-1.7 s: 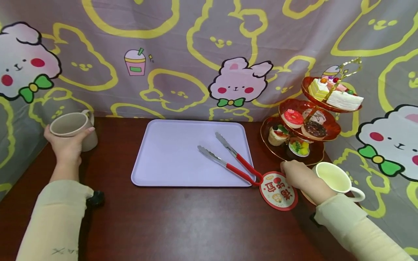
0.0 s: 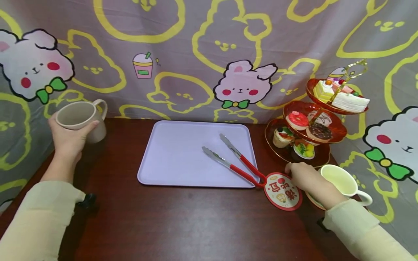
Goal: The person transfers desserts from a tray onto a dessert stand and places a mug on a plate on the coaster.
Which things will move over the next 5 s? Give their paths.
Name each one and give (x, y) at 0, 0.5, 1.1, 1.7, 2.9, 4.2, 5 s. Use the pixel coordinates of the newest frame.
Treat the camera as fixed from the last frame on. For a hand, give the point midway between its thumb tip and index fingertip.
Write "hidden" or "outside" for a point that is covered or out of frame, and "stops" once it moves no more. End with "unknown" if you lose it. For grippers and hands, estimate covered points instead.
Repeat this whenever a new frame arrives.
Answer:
beige-grey ceramic mug: (81, 122) (99, 122) (122, 127) (155, 141) (204, 170) (218, 170) (256, 153)
left hand: (77, 115) (96, 116) (121, 123) (154, 139) (205, 169) (217, 168) (177, 138)
right hand: (289, 178) (290, 176) (284, 167) (267, 155) (230, 169) (238, 175) (276, 158)

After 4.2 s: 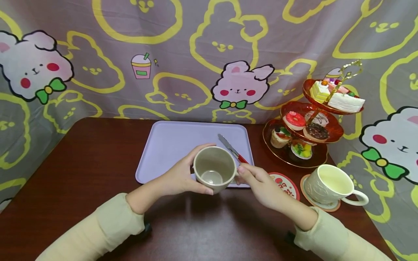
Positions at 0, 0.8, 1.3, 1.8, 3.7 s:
beige-grey ceramic mug: (214, 169) (252, 152) (276, 155) hidden (287, 178)
left hand: (214, 167) (174, 138) (152, 133) (144, 137) (157, 155)
right hand: (234, 174) (272, 157) (297, 162) unknown

